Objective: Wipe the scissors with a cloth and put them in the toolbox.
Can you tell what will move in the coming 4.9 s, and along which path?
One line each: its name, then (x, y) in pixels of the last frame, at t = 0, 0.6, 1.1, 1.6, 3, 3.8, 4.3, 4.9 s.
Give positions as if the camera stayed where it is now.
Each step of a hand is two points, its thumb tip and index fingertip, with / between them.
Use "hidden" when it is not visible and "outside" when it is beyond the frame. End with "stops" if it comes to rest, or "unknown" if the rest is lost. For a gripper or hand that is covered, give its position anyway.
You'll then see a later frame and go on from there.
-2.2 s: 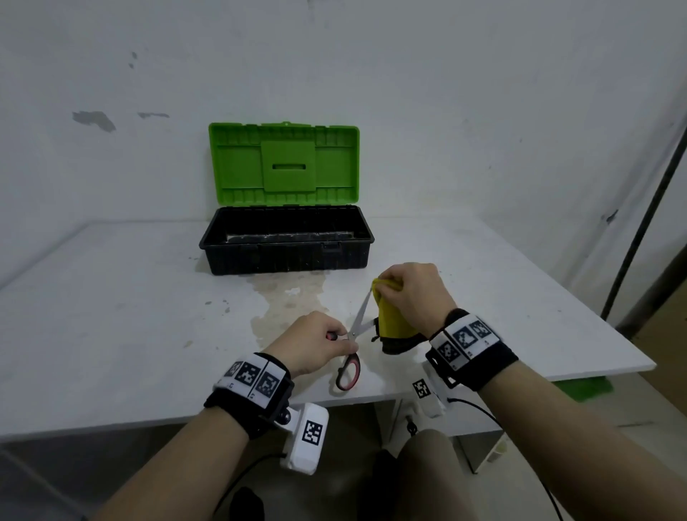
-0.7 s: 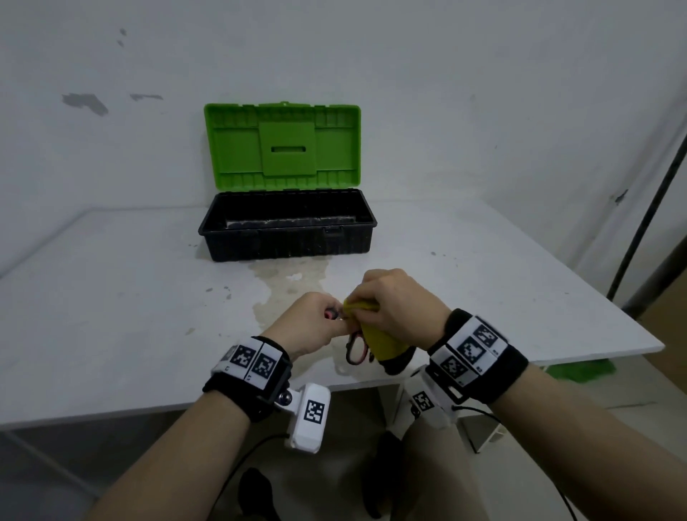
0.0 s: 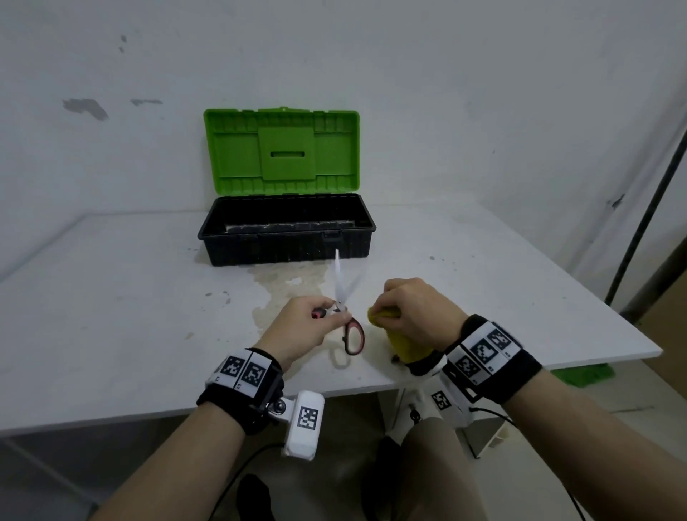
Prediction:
red and black handled scissors: (340, 308) (324, 286) (321, 294) (327, 305) (296, 295) (328, 300) (335, 311) (342, 289)
yellow cloth with black edge: (405, 343) (407, 340) (402, 342) (401, 340) (394, 339) (383, 346) (384, 348) (364, 330)
left hand: (351, 311)/(347, 313) (332, 288)/(330, 298) (328, 293)/(339, 289) (328, 306)/(340, 312) (300, 297)/(303, 290) (315, 301)/(326, 304) (330, 314)/(338, 317) (336, 291)/(341, 294)
right hand: (371, 315)/(368, 314) (382, 307)/(378, 303) (376, 307)/(372, 303) (373, 306)/(370, 301) (368, 306)/(365, 303) (360, 313)/(356, 306) (361, 313)/(354, 305) (355, 300)/(357, 296)

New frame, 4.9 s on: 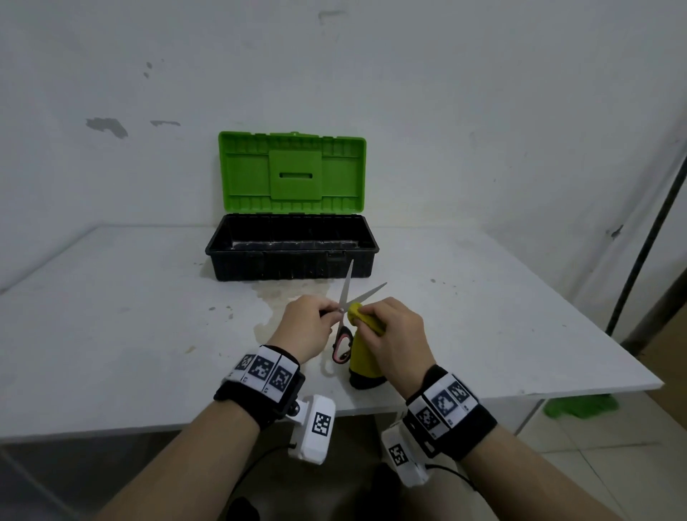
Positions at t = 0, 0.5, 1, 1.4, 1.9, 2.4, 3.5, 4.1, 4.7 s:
red and black handled scissors: (343, 308) (353, 307) (353, 311) (343, 308) (346, 305) (328, 311) (354, 317) (350, 323) (355, 326)
yellow cloth with black edge: (364, 350) (368, 347) (369, 351) (393, 325) (373, 343) (370, 346) (380, 360) (377, 358) (382, 355)
left hand: (337, 310)/(343, 313) (350, 301)/(355, 309) (349, 304)/(352, 311) (338, 302)/(343, 308) (345, 306)/(343, 303) (329, 314)/(335, 309) (347, 316)/(353, 315) (356, 323)/(354, 321) (358, 324)/(357, 320)
right hand: (356, 320)/(359, 316) (363, 309)/(363, 306) (365, 314)/(367, 311) (395, 289)/(396, 289) (364, 309)/(366, 306) (362, 311)/(365, 309) (364, 320)/(367, 318) (361, 317)/(359, 320) (369, 312)/(368, 317)

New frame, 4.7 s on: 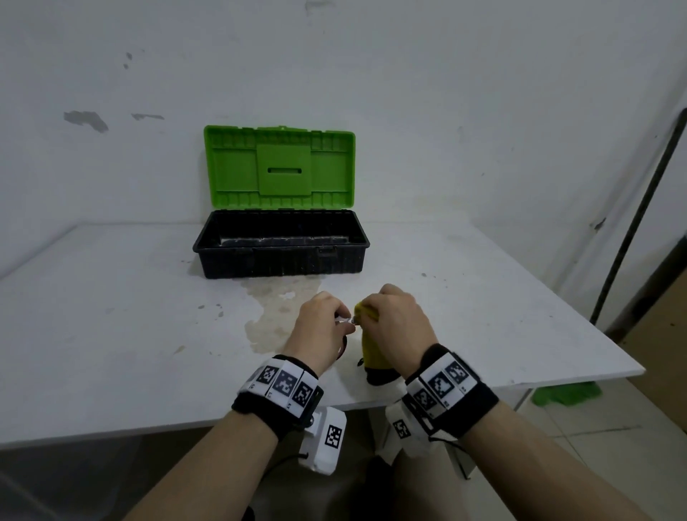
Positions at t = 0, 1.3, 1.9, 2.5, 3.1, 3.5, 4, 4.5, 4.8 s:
red and black handled scissors: (348, 321) (341, 321) (322, 307) (344, 297) (361, 296) (352, 300) (343, 319) (340, 323) (341, 327)
yellow cloth with black edge: (375, 349) (371, 353) (370, 349) (374, 365) (384, 364) (382, 365) (396, 363) (383, 342) (370, 356)
left hand: (350, 319)/(349, 315) (347, 317)/(346, 314) (324, 313)/(323, 312) (340, 304)/(345, 297) (326, 292)/(316, 276) (349, 319)/(346, 320) (347, 330)/(338, 335) (345, 335)/(345, 330) (347, 335)/(342, 329)
right hand: (362, 307)/(361, 312) (356, 310)/(356, 313) (356, 311)/(354, 307) (350, 326)/(355, 336) (360, 320)/(363, 331) (351, 323)/(357, 335) (367, 331)/(371, 328) (361, 311)/(357, 304) (348, 325)/(343, 317)

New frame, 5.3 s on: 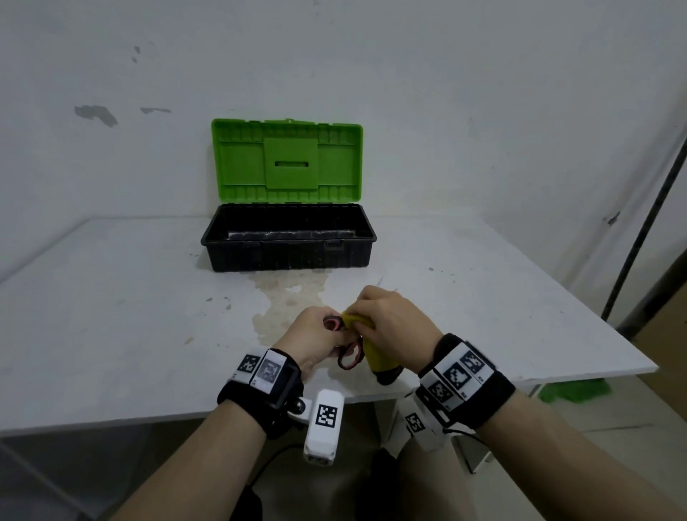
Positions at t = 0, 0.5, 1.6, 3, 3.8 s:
red and black handled scissors: (346, 331) (346, 329) (349, 314) (354, 278) (357, 271)
yellow cloth with black edge: (379, 354) (381, 358) (389, 334) (420, 307) (432, 290)
left hand: (353, 335)/(347, 329) (354, 332)/(347, 325) (351, 330)/(345, 323) (355, 292)/(349, 290) (332, 294)/(342, 289)
right hand: (353, 320)/(347, 319) (356, 321)/(349, 321) (378, 312)/(368, 310) (418, 278)/(419, 275) (372, 296)/(368, 297)

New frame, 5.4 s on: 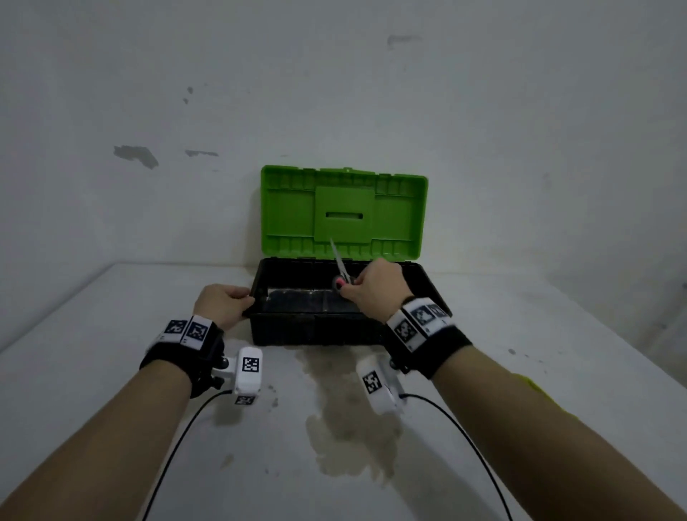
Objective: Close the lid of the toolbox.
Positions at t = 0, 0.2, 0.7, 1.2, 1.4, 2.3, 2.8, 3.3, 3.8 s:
red and black handled scissors: (346, 275) (302, 285) hidden hidden hidden hidden hidden hidden hidden
green toolbox lid: (343, 214) (343, 214) (343, 214) (343, 214) (343, 214) (344, 214) (350, 234) (352, 278) (354, 279)
left hand: (248, 303)/(245, 297) (250, 305)/(248, 299) (252, 303)/(253, 298) (252, 300)/(252, 295) (257, 282)/(246, 282) (262, 161)/(266, 187) (258, 208)/(254, 218) (252, 294)/(246, 288) (260, 309)/(245, 289)
right hand: (337, 281)/(365, 298) (293, 286)/(319, 289) (280, 305)/(288, 297) (283, 295)/(302, 302) (339, 273)/(350, 281) (436, 172)/(423, 199) (434, 220)/(443, 233) (432, 299)/(445, 294) (442, 305)/(457, 290)

